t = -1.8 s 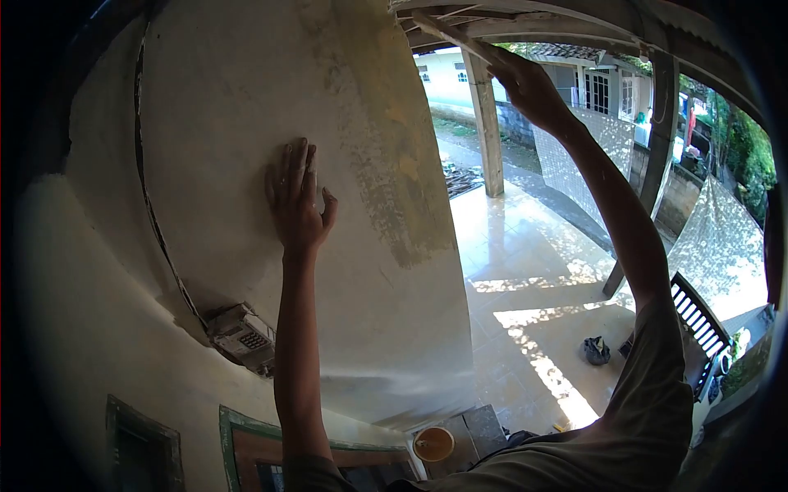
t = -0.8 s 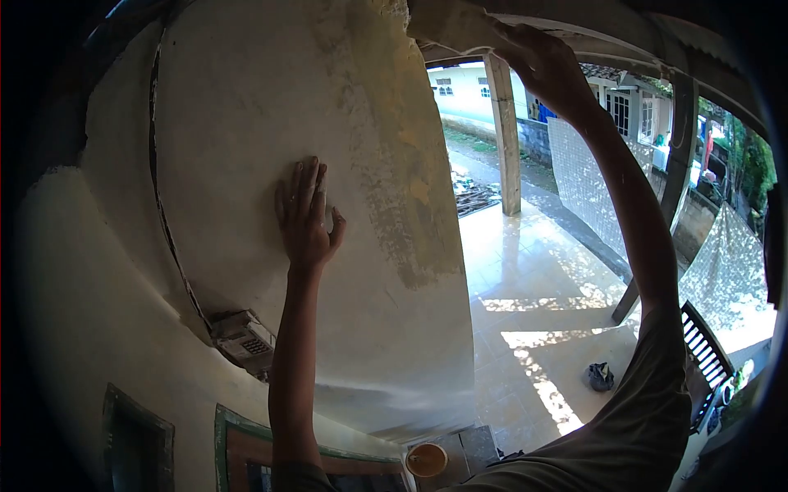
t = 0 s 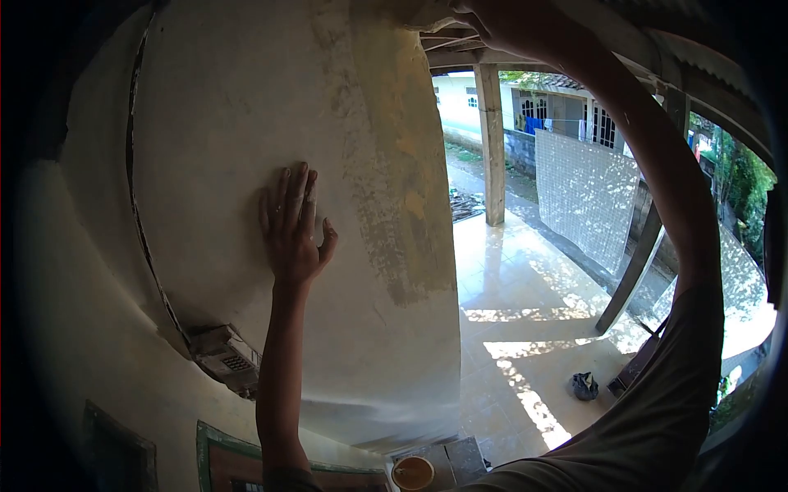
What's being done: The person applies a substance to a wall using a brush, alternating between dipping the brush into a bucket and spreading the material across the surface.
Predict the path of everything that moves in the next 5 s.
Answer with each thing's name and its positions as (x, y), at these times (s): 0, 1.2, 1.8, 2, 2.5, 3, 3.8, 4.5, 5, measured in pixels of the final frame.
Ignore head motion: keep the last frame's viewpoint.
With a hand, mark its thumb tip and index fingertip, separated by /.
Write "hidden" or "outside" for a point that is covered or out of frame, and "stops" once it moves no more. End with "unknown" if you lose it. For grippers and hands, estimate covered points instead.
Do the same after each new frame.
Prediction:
wide paint brush with pale handle: (427, 11) (431, 10) (457, 53) (466, 58) (450, 45) (440, 45) (451, 198) (449, 297) (429, 138)
right hand: (482, 24)/(489, 18) (462, 8)/(481, 8) (482, 63)/(474, 53) (502, 64)/(501, 69) (479, 46)/(486, 62) (465, 52)/(480, 54) (429, 11)/outside (472, 325)/(465, 300) (466, 129)/(462, 129)

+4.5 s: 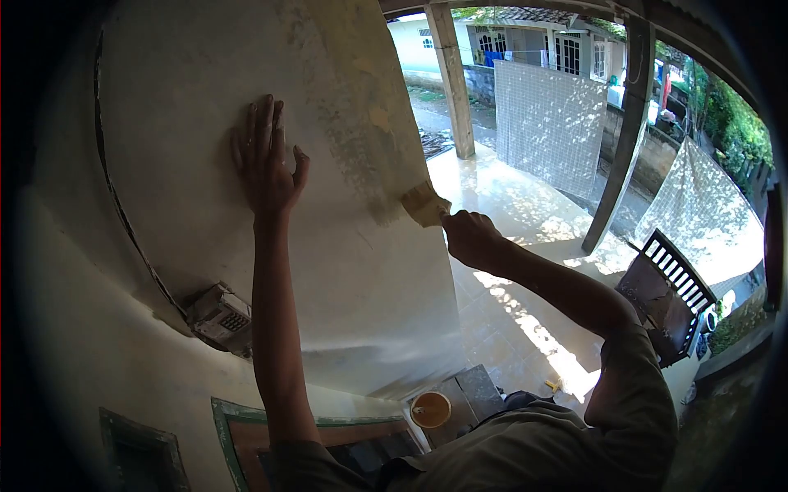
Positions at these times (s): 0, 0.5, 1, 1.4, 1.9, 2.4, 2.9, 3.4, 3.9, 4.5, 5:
wide paint brush with pale handle: (428, 207) (383, 52) (416, 146) (436, 210) (375, 11) (402, 112) (419, 189) (414, 150) (424, 170) (433, 190) (407, 112)
right hand: (455, 230)/(444, 208) (416, 39)/(413, 41) outside (462, 233)/(450, 220) outside/(421, 0) outside (446, 229)/(437, 202) (435, 149)/(437, 142) outside (459, 220)/(453, 200) (429, 105)/(430, 105)

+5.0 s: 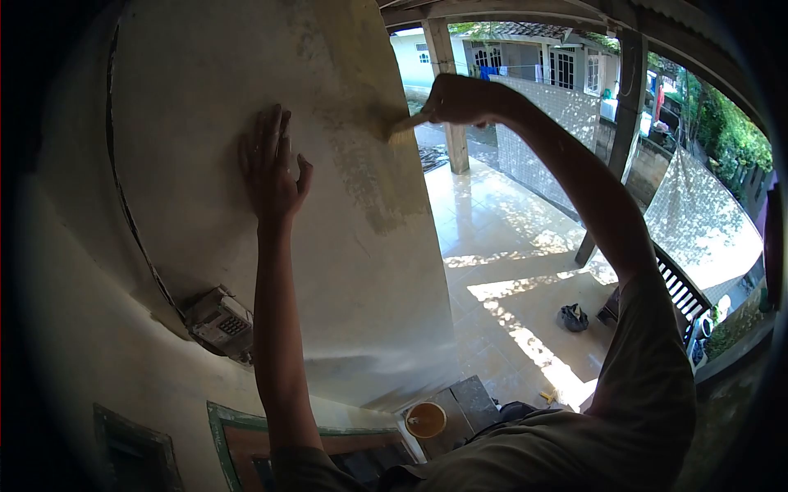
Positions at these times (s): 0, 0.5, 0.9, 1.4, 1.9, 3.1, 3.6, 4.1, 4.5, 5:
wide paint brush with pale handle: (408, 124) (413, 150) (417, 168) (450, 299) (428, 384) (425, 410) (421, 413) (423, 413) (431, 409) (437, 411)

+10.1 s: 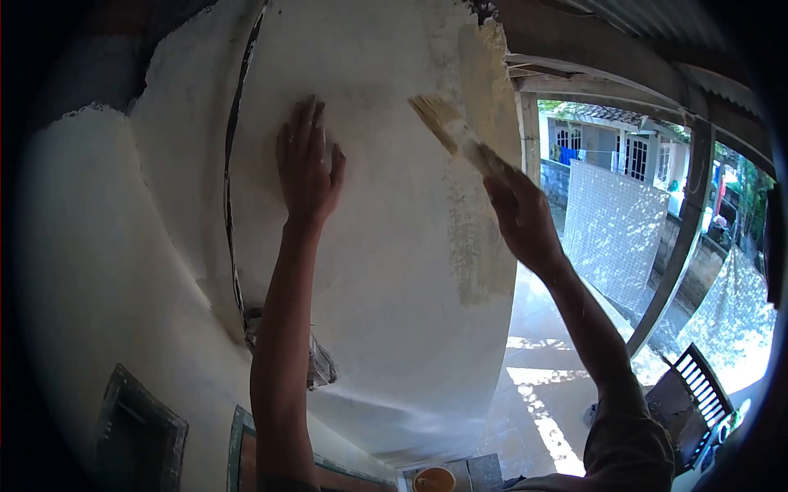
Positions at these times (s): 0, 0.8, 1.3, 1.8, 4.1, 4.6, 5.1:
wide paint brush with pale handle: (456, 133) outside outside outside (475, 30) (470, 28) hidden
right hand: (490, 185)/(487, 150) outside outside outside (505, 52)/(508, 45) (498, 12)/outside outside

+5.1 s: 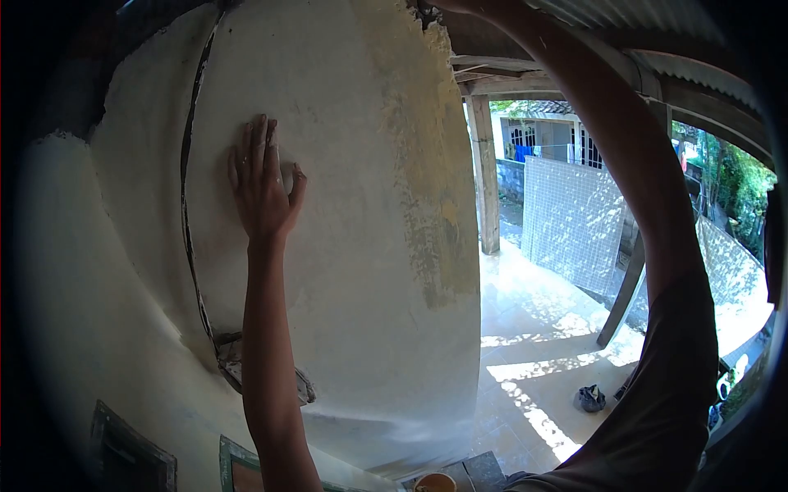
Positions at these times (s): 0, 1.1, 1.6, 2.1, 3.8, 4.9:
wide paint brush with pale handle: hidden (451, 44) (413, 111) hidden hidden (427, 252)
right hand: outside (484, 70)/(479, 61) (438, 89)/(440, 90) unknown

